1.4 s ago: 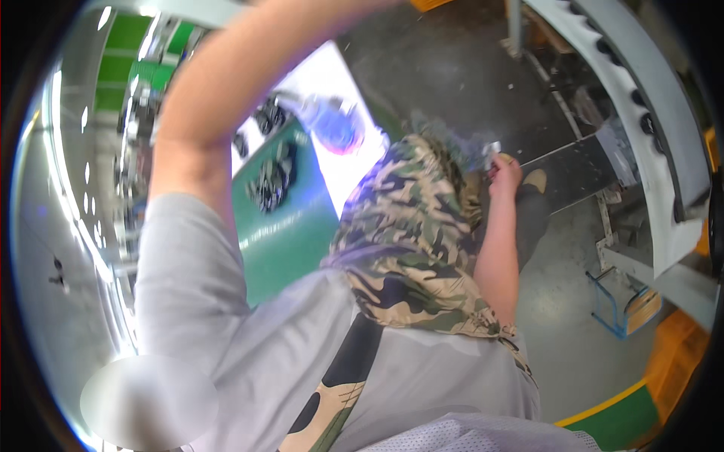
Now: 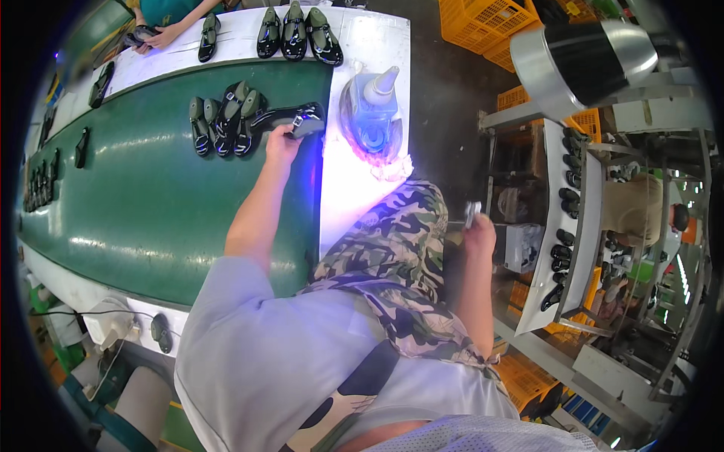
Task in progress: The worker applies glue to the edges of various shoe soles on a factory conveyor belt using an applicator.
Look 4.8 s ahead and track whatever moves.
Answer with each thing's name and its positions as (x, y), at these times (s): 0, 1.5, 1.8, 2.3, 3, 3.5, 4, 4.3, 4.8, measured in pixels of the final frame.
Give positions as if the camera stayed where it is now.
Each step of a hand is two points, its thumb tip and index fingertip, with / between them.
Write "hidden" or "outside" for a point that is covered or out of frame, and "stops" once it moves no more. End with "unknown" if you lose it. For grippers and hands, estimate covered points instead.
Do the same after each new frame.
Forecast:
small glue applicator brush: (473, 215) (458, 181) (451, 166) (425, 191) (445, 203) (470, 214) (487, 230) (488, 231) (477, 227)
glossy black buckled shoe: (287, 120) (397, 193) (389, 204) (386, 201) (384, 171) (444, 171) (499, 185) (565, 169) hidden
left hand: (287, 124)/(290, 120) (384, 215)/(405, 178) (380, 231)/(404, 179) (389, 203)/(399, 184) (382, 154)/(394, 146) (447, 189)/(448, 150) (503, 190)/(501, 172) (570, 178)/(572, 151) (531, 205)/(543, 180)
right hand: (478, 213)/(479, 213) (449, 184)/(457, 181) (444, 171)/(456, 172) (422, 197)/(433, 194) (439, 206)/(448, 205) (466, 214)/(470, 215) (487, 228)/(486, 230) (488, 230)/(487, 232) (475, 227)/(478, 229)

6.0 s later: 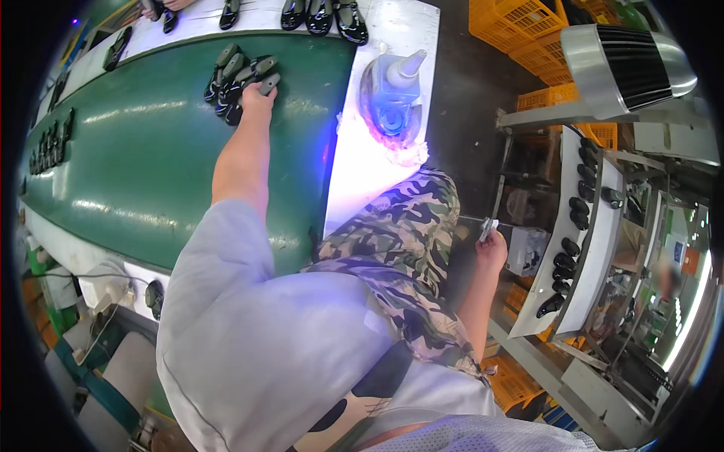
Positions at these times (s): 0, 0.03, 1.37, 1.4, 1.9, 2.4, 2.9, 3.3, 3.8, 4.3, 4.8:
small glue applicator brush: (489, 229) (486, 228) (456, 164) (457, 165) (484, 162) (456, 181) (443, 204) (458, 211) (465, 210) (473, 210) (484, 234)
glossy black buckled shoe: (251, 98) (250, 101) (435, 211) (436, 210) (449, 218) (448, 223) (444, 201) (437, 191) (465, 208) (504, 222) (602, 225)
left hand: (258, 84)/(258, 87) (258, 89)/(256, 90) (403, 184)/(421, 157) (404, 185)/(422, 158) (386, 215)/(406, 184) (395, 211)/(408, 189) (403, 184)/(413, 168) (400, 170)/(410, 153) (423, 194)/(431, 162) (450, 211)/(459, 182) (584, 212)/(590, 198)
right hand: (493, 228)/(494, 230) (491, 226)/(492, 228) (449, 164)/(456, 162) (451, 166)/(458, 164) (477, 165)/(486, 166) (453, 184)/(464, 187) (441, 208)/(453, 210) (449, 216)/(461, 218) (461, 209)/(467, 213) (471, 210)/(473, 213) (485, 231)/(483, 234)

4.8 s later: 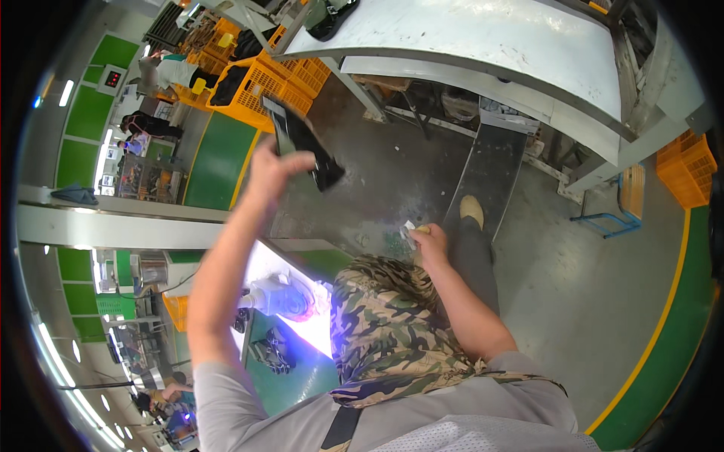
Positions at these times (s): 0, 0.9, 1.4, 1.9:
small glue applicator brush: (415, 231) (418, 232) (346, 268) (308, 288)
glossy black buckled shoe: (279, 349) (279, 349) (282, 333) (274, 352)
glossy black buckled shoe: (259, 353) (259, 353) (270, 350) (265, 367)
left hand: (312, 161)/(304, 142) (304, 356)/(292, 356) (292, 338)/(273, 326) (282, 360)/(270, 353)
right hand: (410, 230)/(416, 230) (414, 223)/(418, 225) (344, 266)/(345, 261) (310, 289)/(309, 284)

